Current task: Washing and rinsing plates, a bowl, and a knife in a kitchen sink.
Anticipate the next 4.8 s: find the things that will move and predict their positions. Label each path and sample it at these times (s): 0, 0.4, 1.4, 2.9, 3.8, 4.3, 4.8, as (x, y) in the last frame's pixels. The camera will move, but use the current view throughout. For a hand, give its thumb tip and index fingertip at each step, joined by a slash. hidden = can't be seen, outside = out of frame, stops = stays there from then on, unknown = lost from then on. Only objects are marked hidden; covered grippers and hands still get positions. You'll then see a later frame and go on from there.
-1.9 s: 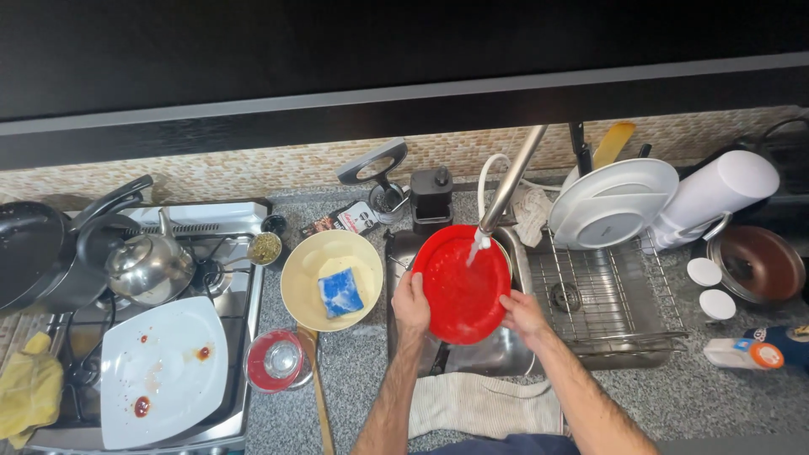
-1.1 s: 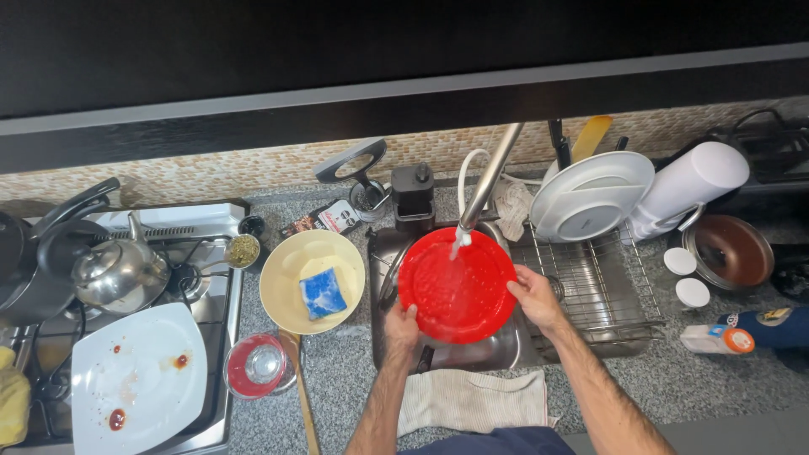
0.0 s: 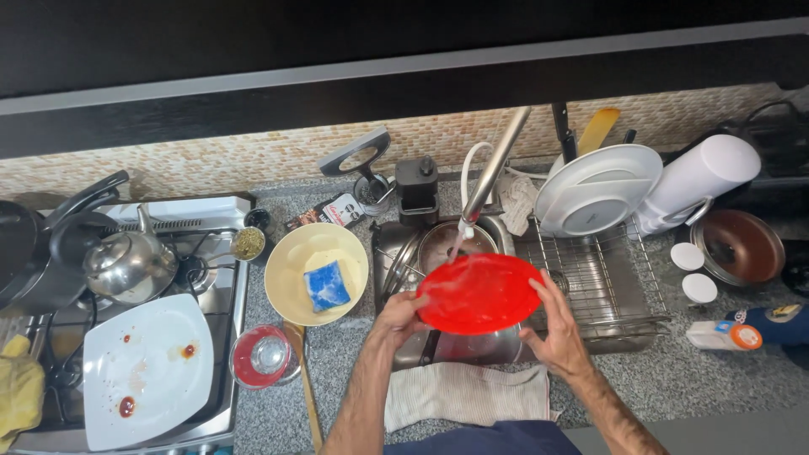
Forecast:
red round plate: (480, 293) (464, 286) (482, 268) (598, 203) stops
metal faucet handle: hidden hidden hidden hidden (409, 207) (409, 207) (441, 203)
left hand: (425, 293)/(432, 294) (404, 282)/(424, 289) (412, 300)/(411, 296) (280, 318)/(281, 306) (105, 366)/(115, 354) (192, 345)/(199, 327) (366, 361)/(369, 348)
right hand: (517, 321)/(530, 282) (504, 258)/(504, 258) (537, 246)/(527, 245) (334, 324)/(327, 306) (186, 414)/(190, 405) (391, 338)/(400, 329) (470, 284)/(475, 276)

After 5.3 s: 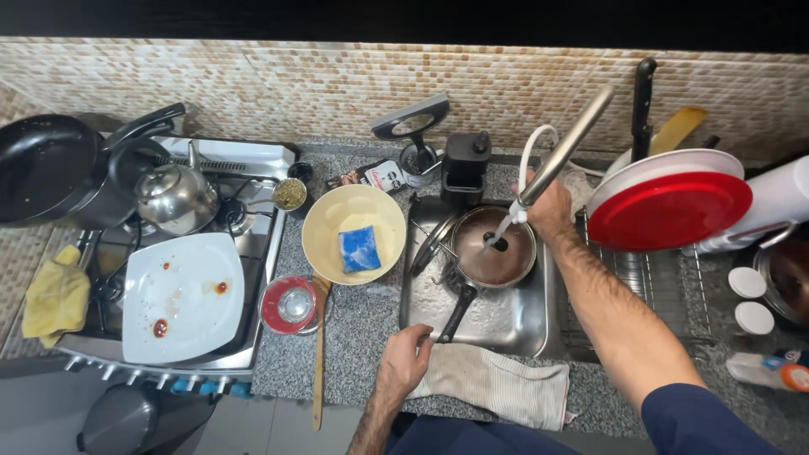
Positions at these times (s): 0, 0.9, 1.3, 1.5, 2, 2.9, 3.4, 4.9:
white square plate: (183, 297) (183, 297) (183, 297) (183, 297) (183, 297) (168, 320) (346, 321) (473, 243)
metal faucet handle: (544, 187) (554, 190) (545, 175) (534, 179) (545, 166) stops
left hand: (430, 339)/(430, 329) (431, 335)/(432, 324) (410, 320)/(411, 309) (388, 314)/(391, 299) (219, 277)/(231, 265) (84, 353)/(108, 358) (268, 349)/(272, 339) (415, 248)/(415, 242)
right hand: (515, 190)/(516, 185) (533, 194)/(532, 187) (526, 208)/(526, 176) (516, 210)/(516, 177) (407, 310)/(409, 310) (206, 356)/(209, 340) (411, 370)/(403, 346) (553, 222)/(545, 209)

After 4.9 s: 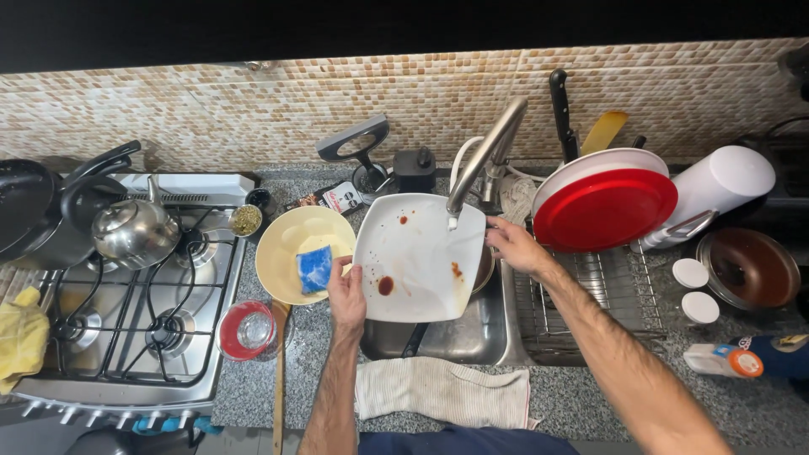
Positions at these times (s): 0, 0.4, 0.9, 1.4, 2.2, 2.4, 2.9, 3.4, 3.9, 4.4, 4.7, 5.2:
white square plate: (418, 257) (428, 253) (450, 242) (458, 234) (460, 232) (461, 233) (460, 231) (458, 230) (462, 229) (480, 248) (482, 269) (484, 253)
left hand: (357, 265)/(358, 259) (367, 260)/(368, 255) (393, 259)/(393, 253) (419, 279)/(414, 268) (424, 281)/(415, 260) (422, 279)/(415, 260) (419, 277)/(412, 259) (417, 274)/(411, 258) (418, 271)/(410, 253) (428, 290)/(419, 268) (431, 305)/(420, 282) (425, 287)/(424, 279)
right hand: (488, 232)/(483, 219) (490, 225)/(485, 224) (509, 197)/(509, 202) (486, 161)/(483, 160) (483, 159)/(483, 160) (484, 160)/(484, 160) (484, 161)/(484, 159) (483, 160)/(483, 161) (488, 159)/(486, 158) (501, 187)/(501, 168) (520, 213)/(520, 203) (517, 196)/(514, 193)

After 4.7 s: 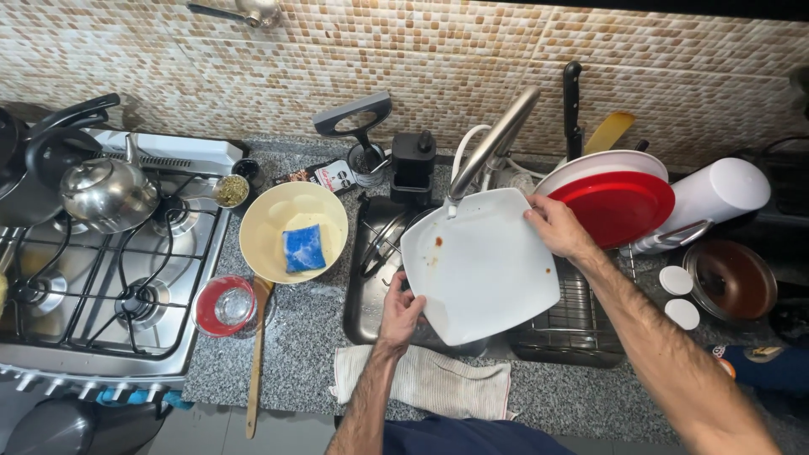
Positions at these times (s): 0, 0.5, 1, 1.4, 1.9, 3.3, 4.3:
white square plate: (480, 265) (484, 250) (481, 259) (460, 276) (443, 274) (433, 328) (418, 349)
left hand: (426, 296)/(417, 272) (420, 278)/(420, 271) (412, 275)/(410, 270) (391, 268)/(390, 263) (373, 260)/(373, 253) (366, 317)/(364, 311) (359, 356)/(352, 335)
right hand: (525, 213)/(525, 203) (526, 194)/(522, 191) (531, 210)/(529, 207) (523, 249)/(520, 245) (508, 252)/(504, 249) (489, 316)/(493, 306) (330, 263)/(330, 261)

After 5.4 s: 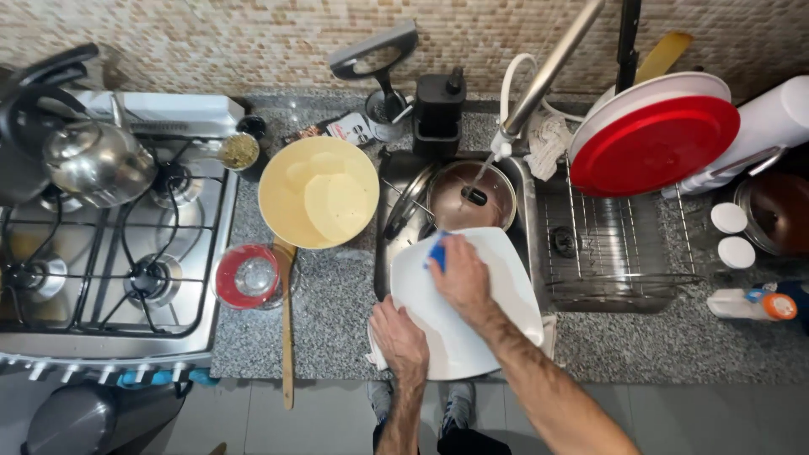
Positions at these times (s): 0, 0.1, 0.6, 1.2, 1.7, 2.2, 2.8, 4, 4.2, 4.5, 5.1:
white square plate: (465, 303) (466, 296) (468, 296) (466, 296) (466, 299) (473, 292) (475, 295) (471, 283) stops
blue sponge: (439, 254) (431, 266) (430, 269) (477, 236) (489, 255) (473, 325) (479, 327) (476, 315) (510, 264) (474, 282) (501, 235)
left hand: (403, 309)/(391, 296) (404, 307)/(391, 294) (405, 304)/(393, 291) (404, 304)/(391, 292) (402, 305)/(394, 293) (412, 293)/(393, 271) (447, 235)/(443, 241) (413, 257)/(411, 269) stops
right hand: (430, 262)/(443, 246) (429, 276)/(437, 262) (425, 273)/(431, 260) (468, 236)/(478, 231) (485, 253)/(495, 247) (469, 323)/(480, 318) (470, 332)/(483, 308) (487, 304)/(493, 302) (509, 259)/(518, 260) (471, 271)/(479, 272) (491, 234)/(499, 241)

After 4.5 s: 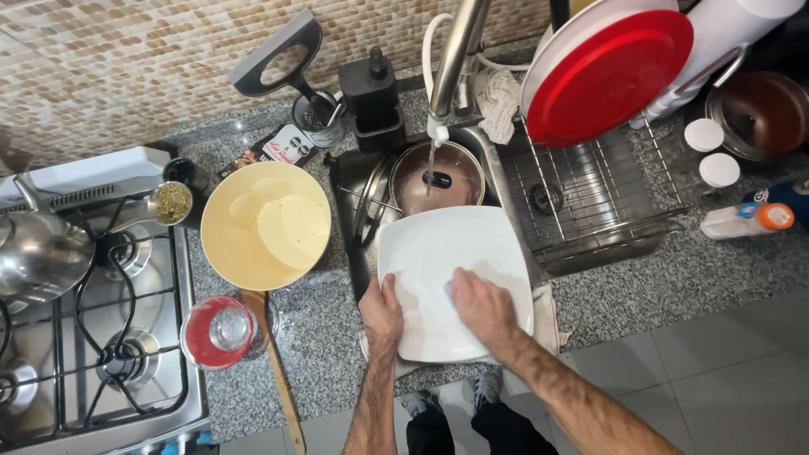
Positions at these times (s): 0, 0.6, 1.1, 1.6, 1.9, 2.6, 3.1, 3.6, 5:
white square plate: (455, 283) (457, 283) (460, 282) (456, 277) (445, 248) (440, 235) (442, 231) (441, 228) (462, 212)
blue sponge: (453, 289) (473, 232) (443, 285) (270, 249) stops
metal faucet handle: (468, 70) hidden hidden hidden hidden hidden (465, 103) hidden hidden
left hand: (388, 274)/(390, 282) (385, 274)/(393, 284) (382, 273)/(393, 279) (378, 265)/(387, 269) (368, 241)/(380, 247) (360, 231)/(374, 231) (361, 231)/(376, 231) (361, 231)/(376, 230) (385, 231)/(402, 230)
right hand: (449, 277)/(458, 275) (463, 230)/(473, 235) (435, 277)/(446, 273) (365, 208)/(351, 207) (410, 152)/(412, 165) (461, 141)/(461, 137) (447, 126)/(438, 106) (457, 130)/(464, 98) (529, 170)/(529, 165)

